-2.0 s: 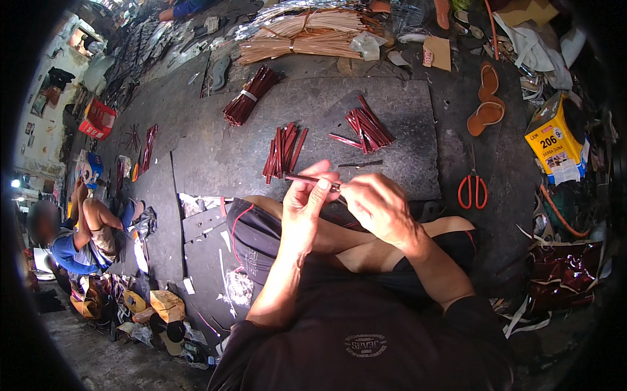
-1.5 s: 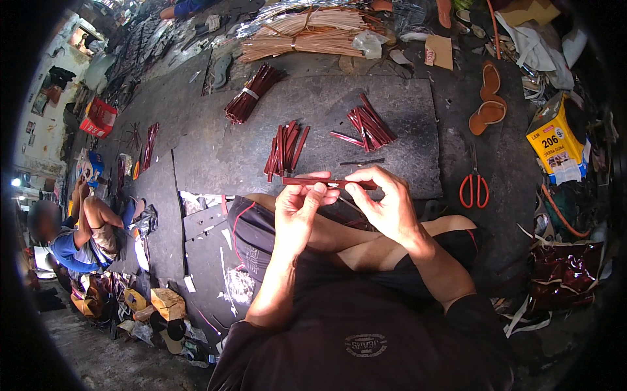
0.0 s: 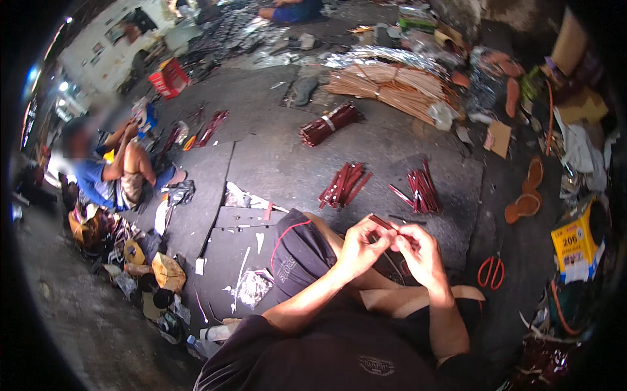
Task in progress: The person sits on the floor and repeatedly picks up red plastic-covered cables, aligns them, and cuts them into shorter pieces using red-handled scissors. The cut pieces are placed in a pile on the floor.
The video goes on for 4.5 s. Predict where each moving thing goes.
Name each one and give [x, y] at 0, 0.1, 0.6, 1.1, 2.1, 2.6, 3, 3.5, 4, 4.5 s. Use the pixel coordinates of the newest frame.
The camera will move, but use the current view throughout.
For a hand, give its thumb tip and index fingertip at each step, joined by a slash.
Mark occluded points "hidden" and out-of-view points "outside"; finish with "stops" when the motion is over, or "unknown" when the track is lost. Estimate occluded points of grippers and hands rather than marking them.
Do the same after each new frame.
red strap with metal buckle: [392, 230] [391, 229] [387, 230] [389, 217] [388, 225] [388, 233] [382, 233] [389, 225] [386, 222] [391, 218]
left hand: [392, 235]/[391, 237] [392, 237]/[391, 238] [388, 239]/[387, 236] [385, 224]/[385, 225] [390, 226]/[387, 230] [390, 237]/[383, 235] [383, 233]/[381, 231] [379, 221]/[387, 219] [375, 217]/[374, 204] [351, 205]/[355, 200]
right hand: [397, 240]/[398, 235] [396, 239]/[397, 236] [389, 238]/[395, 239] [399, 229]/[397, 223] [398, 236]/[401, 229] [395, 244]/[400, 243] [390, 243]/[395, 240] [404, 233]/[400, 226] [398, 232]/[398, 221] [420, 225]/[411, 223]

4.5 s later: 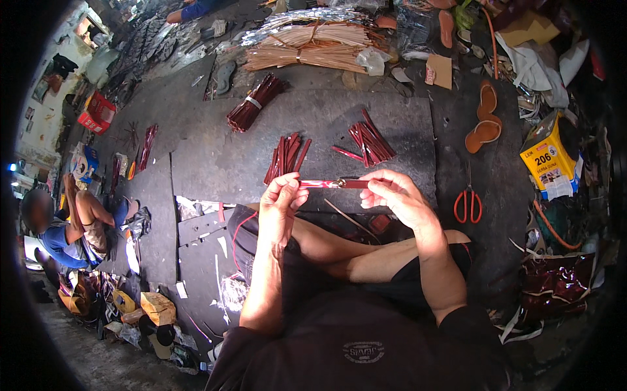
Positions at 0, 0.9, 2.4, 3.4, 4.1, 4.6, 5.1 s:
red strap with metal buckle: [339, 184] [341, 158] [361, 150] [367, 157] [356, 168] [339, 182] [361, 159]
plain red strip: [347, 153] [347, 153] [347, 153] [347, 153] [347, 153] [347, 153] [370, 126]
loose pile of red strips: [371, 140] [371, 140] [371, 140] [371, 140] [371, 140] [364, 132] [380, 116]
left hand: [292, 182]/[296, 176] [327, 188]/[335, 185] [328, 176]/[326, 172] [349, 180]/[347, 170] [323, 163]/[327, 157] [319, 170]/[321, 169] [342, 150]/[341, 149]
right hand: [373, 183]/[363, 183] [360, 180]/[349, 183] [384, 152]/[382, 150] [399, 158]/[395, 155] [393, 170]/[392, 164] [356, 166]/[360, 139] [383, 137]/[379, 124]

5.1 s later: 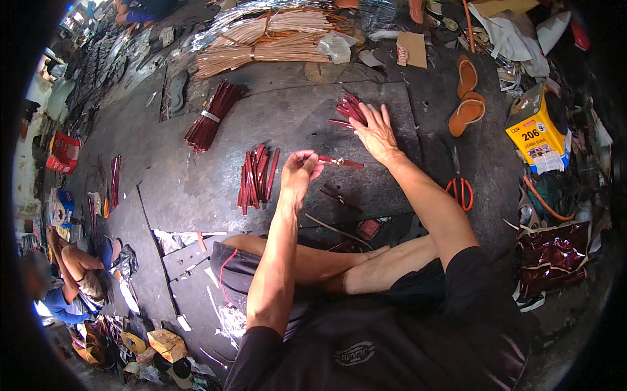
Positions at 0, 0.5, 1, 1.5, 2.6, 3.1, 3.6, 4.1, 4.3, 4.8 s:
plain red strip: [343, 124] [346, 127] [339, 176] [336, 171] [326, 167] stops
left hand: [315, 156]/[314, 154] [308, 160]/[298, 152] [314, 168]/[317, 170] [312, 174]/[314, 170] [307, 169]/[298, 168] [306, 166]/[298, 167] [303, 176]/[303, 172] [440, 352]/[464, 336] [434, 351]/[463, 335] [413, 351]/[448, 336]
right hand: [358, 132]/[353, 118] [357, 134]/[358, 128] [362, 177]/[364, 177] [359, 166]/[365, 168] [349, 165]/[357, 163] [350, 166]/[357, 168] [347, 158]/[354, 159] [418, 154]/[415, 150] [468, 174]/[463, 172] [458, 184]/[455, 185]

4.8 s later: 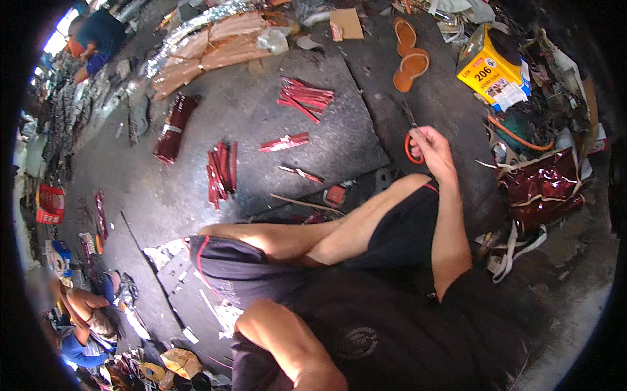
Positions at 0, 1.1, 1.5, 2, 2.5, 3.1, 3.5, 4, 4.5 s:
red-handled scissors: [413, 135] [413, 135] [413, 135] [413, 135] [413, 135] [422, 135] [387, 93] [342, 135] [331, 147]
left hand: [368, 279]/[414, 261] [439, 366]/outside [413, 349]/[472, 335] [249, 158]/[255, 171] [241, 173]/[241, 175] [264, 159]/[259, 152] [269, 154]/[262, 151] stops
right hand: [416, 133]/[414, 136] [424, 133]/[420, 136] [428, 134]/[422, 135] [489, 157]/[480, 157] [456, 174]/[455, 174] [428, 152]/[431, 147] [394, 115]/[391, 112] [345, 150]/[352, 150] [334, 162]/[343, 159]

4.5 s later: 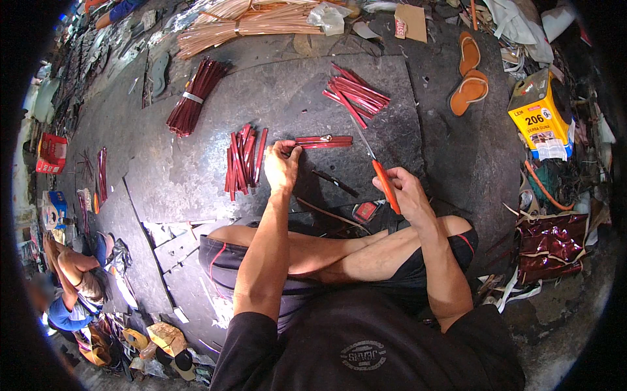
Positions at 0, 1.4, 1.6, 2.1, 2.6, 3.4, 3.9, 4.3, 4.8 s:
red-handled scissors: [377, 167] [354, 180] [358, 177] [387, 146] [402, 138] stops
left hand: [300, 149]/[292, 145] [303, 150]/[293, 146] [303, 150]/[294, 146] [298, 149]/[288, 143] [297, 142]/[294, 137] [297, 139]/[292, 137] stops
right hand: [375, 181]/[381, 177] [372, 153]/[351, 202] [379, 152]/[354, 200] [375, 154]/[398, 152] [360, 140]/[357, 135] [346, 136]/[344, 128] [345, 137]/[344, 130] stops

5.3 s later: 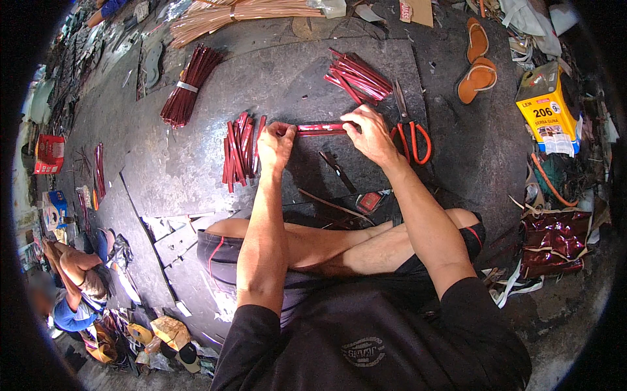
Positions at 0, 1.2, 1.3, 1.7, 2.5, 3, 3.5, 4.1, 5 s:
red-handled scissors: [408, 126] [384, 170] [368, 177] [354, 173] [350, 168] [354, 159] stops
left hand: [293, 127]/[289, 129] [313, 134]/[284, 133] [314, 134]/[284, 131] [316, 135]/[284, 131] [315, 136]/[284, 130] [315, 136]/[285, 131] [312, 134]/[288, 130] [304, 136]/[294, 134] [321, 140]/[306, 134]
right hand: [349, 124]/[348, 118] [396, 168]/[379, 189] [388, 165]/[361, 202] [370, 148]/[347, 198] [363, 143]/[344, 193] [361, 131]/[353, 187] [354, 114]/[364, 180] [356, 124]/[359, 182] [350, 123]/[366, 181]

